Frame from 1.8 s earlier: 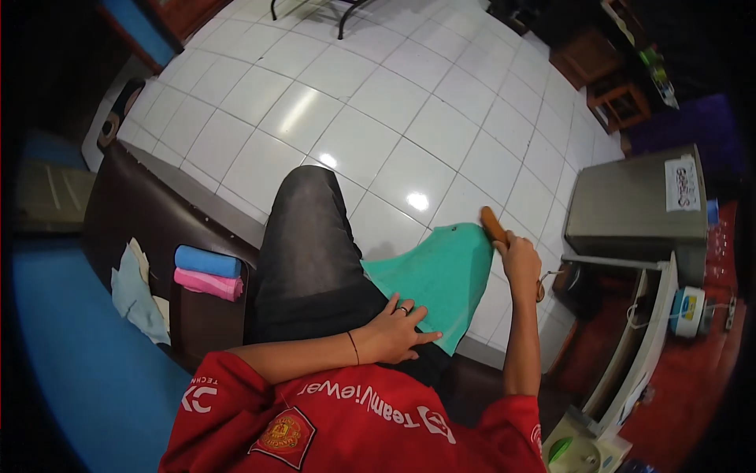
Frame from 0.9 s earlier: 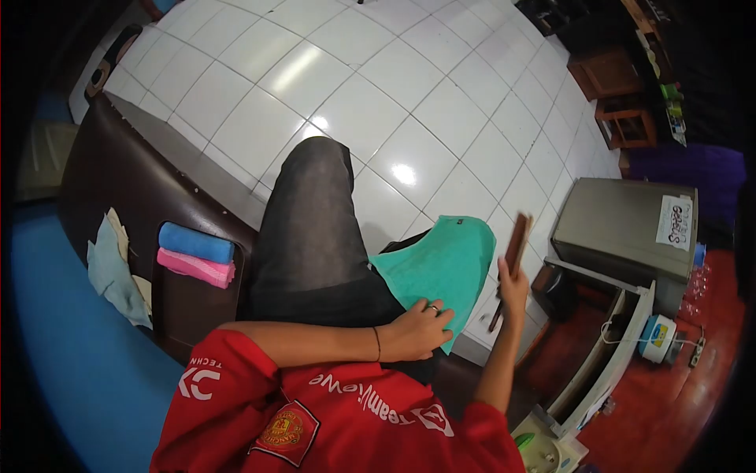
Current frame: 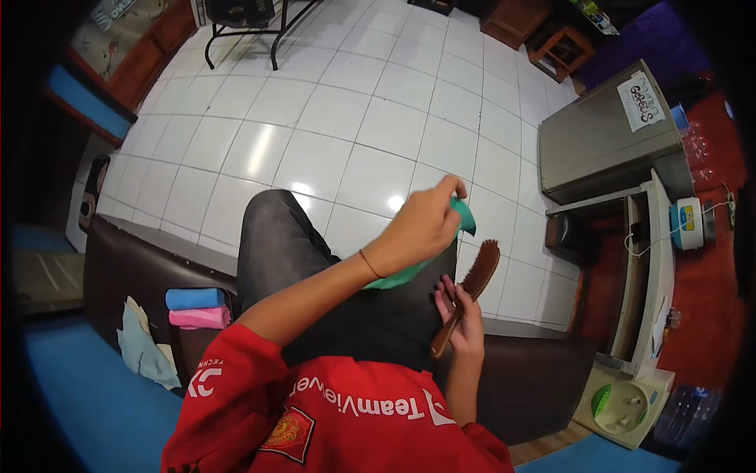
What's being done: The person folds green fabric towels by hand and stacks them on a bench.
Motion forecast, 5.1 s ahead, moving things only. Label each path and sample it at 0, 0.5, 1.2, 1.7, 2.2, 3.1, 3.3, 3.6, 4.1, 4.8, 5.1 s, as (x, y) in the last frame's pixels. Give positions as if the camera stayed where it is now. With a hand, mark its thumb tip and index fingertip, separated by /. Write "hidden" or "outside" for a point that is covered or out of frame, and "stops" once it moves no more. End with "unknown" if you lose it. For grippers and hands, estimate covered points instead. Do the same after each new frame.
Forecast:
green towel: (431, 245) (434, 271) (419, 257) (414, 258) (411, 261) (404, 262) (406, 257) (402, 262) stops
wooden brush: (469, 290) (494, 258) (489, 322) (455, 302) (471, 248) (482, 249) (429, 306) (461, 223) (410, 254) (432, 201) (419, 208)
left hand: (451, 211)/(458, 197) (474, 213)/(503, 213) (462, 217)/(478, 191) (392, 307)/(414, 299) (397, 344)/(417, 315) stops
right hand: (459, 286)/(457, 285) (447, 261)/(463, 246) (481, 307)/(485, 312) (455, 320)/(464, 294) (469, 259)/(477, 240) (479, 253)/(486, 240) (444, 317)/(433, 295) (464, 236)/(466, 222) (414, 259)/(417, 250) (406, 211)/(416, 208) (431, 219)/(426, 207)

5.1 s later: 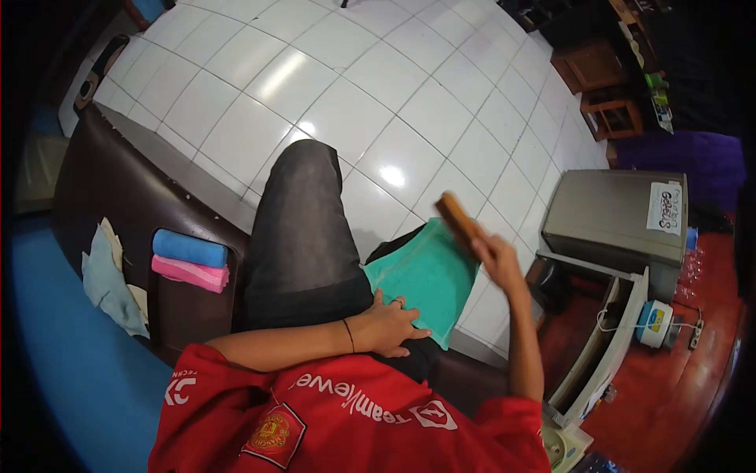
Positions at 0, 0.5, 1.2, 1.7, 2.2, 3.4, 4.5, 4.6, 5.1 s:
green towel: (430, 278) (442, 280) (449, 279) (455, 283) (460, 283) (524, 258) (442, 288) (445, 278) (429, 284)
wooden brush: (468, 232) (496, 244) (488, 263) (474, 286) (494, 263) (560, 316) (492, 324) (456, 319) (473, 236)
left hand: (404, 358)/(428, 337) (400, 356)/(426, 336) (402, 351)/(430, 334) (405, 350)/(432, 334) (413, 349)/(429, 330) (577, 218)/(563, 220) (389, 322)/(389, 308) (392, 340)/(386, 313) (387, 338)/(380, 313)
right hand: (475, 247)/(474, 233) (496, 255)/(503, 240) (487, 272)/(496, 262) (474, 297)/(481, 286) (480, 259)/(480, 259) (552, 301)/(555, 294) (491, 334)/(504, 315) (465, 336)/(465, 311) (475, 243)/(478, 232)

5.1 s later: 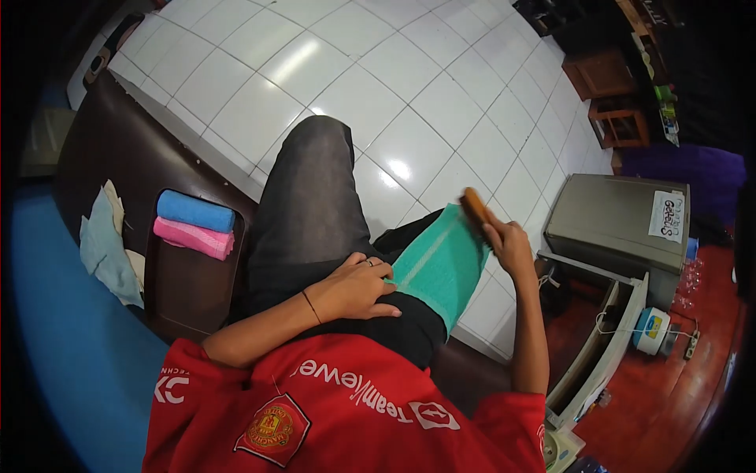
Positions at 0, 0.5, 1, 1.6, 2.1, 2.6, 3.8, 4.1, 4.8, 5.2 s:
green towel: (441, 263) (443, 264) (443, 264) (455, 252) (455, 259) (459, 259) (476, 264) (455, 261) (456, 253) (457, 255)
wooden brush: (484, 220) (478, 217) (473, 230) (459, 271) (526, 229) (523, 256) (524, 291) (514, 329) (539, 327) (532, 318)
left hand: (395, 315)/(388, 291) (392, 311)/(390, 291) (391, 311)/(391, 292) (386, 310)/(388, 293) (405, 311)/(412, 290) (421, 334)/(443, 307) (435, 293)/(439, 266) (430, 246)/(415, 241) (412, 220)/(401, 210) (425, 332)/(447, 313)
right hand: (486, 226)/(488, 217) (466, 226)/(470, 218) (457, 242)/(459, 235) (443, 299)/(433, 278) (505, 239)/(505, 224) (484, 270)/(492, 255) (476, 272)/(469, 277) (454, 319)/(454, 314) (471, 318)/(476, 316) (483, 323)/(492, 306)

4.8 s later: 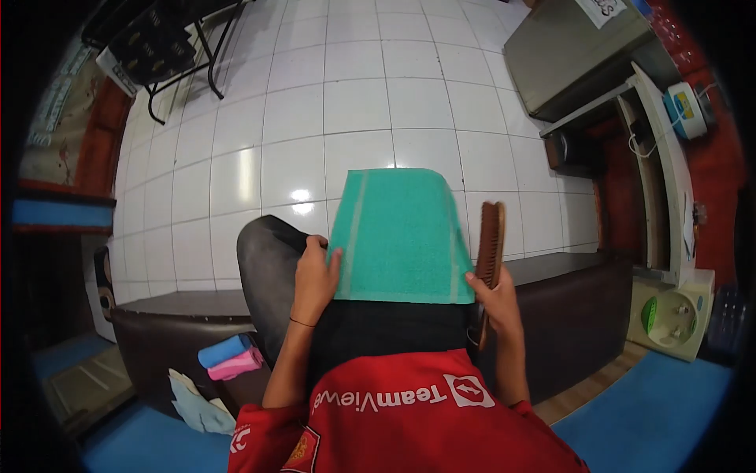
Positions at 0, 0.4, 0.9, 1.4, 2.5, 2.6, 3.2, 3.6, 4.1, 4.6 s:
green towel: (399, 236) (397, 239) (401, 239) (404, 236) (415, 241) (415, 241) (407, 236) (382, 207) (305, 170) (335, 225)
wooden brush: (489, 260) (441, 275) (467, 210) (447, 195) (570, 327) (570, 324) (559, 331) stops
left hand: (337, 248)/(328, 246) (421, 323)/(429, 294) (416, 325)/(427, 294) (418, 324)/(430, 293) (379, 232)/(372, 237) (380, 231)/(375, 237) (366, 223)/(370, 230) (308, 203)/(319, 186) (224, 189)/(231, 179) (271, 209)/(277, 206)
right hand: (468, 275)/(477, 267) (472, 276)/(471, 253) (474, 212)/(477, 204) (454, 204)/(460, 199) (558, 334)/(577, 337) (553, 332)/(576, 337) (449, 204)/(446, 207) (436, 188)/(439, 164) (385, 147)/(388, 134) (393, 187)/(386, 190)

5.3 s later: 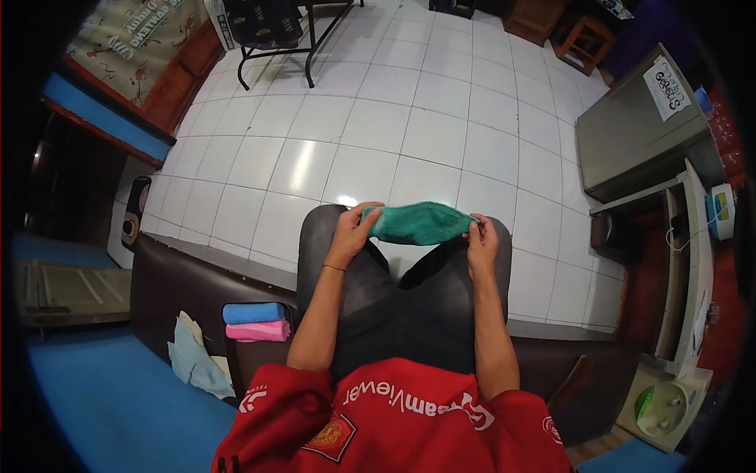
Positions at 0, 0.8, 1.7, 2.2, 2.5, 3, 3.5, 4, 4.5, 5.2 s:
green towel: (419, 223) (434, 262) (424, 247) (422, 228) (426, 231) (418, 240) (415, 232) (419, 231) (417, 225) (523, 288)
left hand: (376, 209)/(381, 207) (427, 256)/(435, 261) (413, 234)/(411, 225) (400, 223)/(397, 218) (404, 229)/(400, 221) (406, 226)/(402, 217) (400, 222)/(399, 213) (402, 223)/(399, 215) (397, 217)/(396, 211) (469, 287)/(470, 235)
right hand: (469, 222)/(469, 215) (436, 235)/(443, 220) (431, 242)/(431, 231) (447, 237)/(450, 235) (439, 232)/(447, 215) (442, 231)/(444, 226) (443, 235)/(445, 227) (450, 229)/(453, 222) (453, 222)/(452, 215) (624, 290)/(636, 256)

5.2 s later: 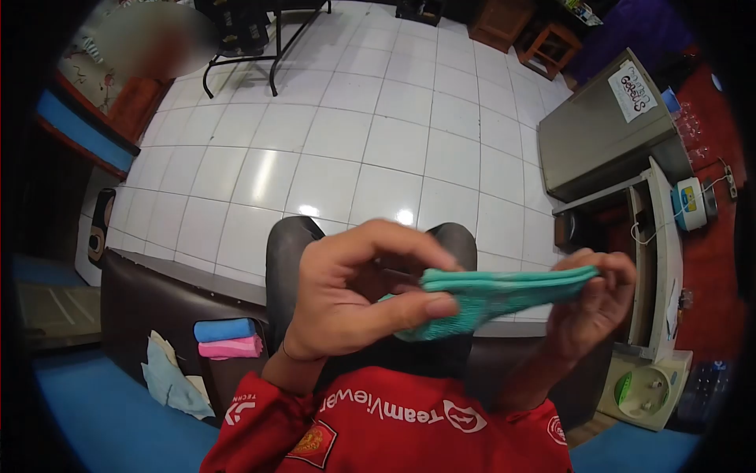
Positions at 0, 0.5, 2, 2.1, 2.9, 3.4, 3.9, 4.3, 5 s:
green towel: (496, 296) (454, 292) (453, 290) (453, 288) (453, 287) (452, 287) (452, 287) (452, 287) (454, 294)
left hand: (445, 299)/(444, 249) (434, 235)/(431, 237) (431, 232)/(427, 233) (431, 232)/(428, 233) (431, 233)/(426, 235) (431, 232)/(426, 235) (432, 232)/(427, 235) (431, 233)/(427, 236) (462, 276)/(458, 252)
right hand: (593, 290)/(603, 257) (491, 260)/(491, 260) (433, 355)/(439, 340) (432, 353)/(439, 341) (430, 352)/(434, 349) (429, 353)/(432, 348) (430, 352)/(434, 345) (431, 353)/(434, 347) (460, 322)/(461, 309)

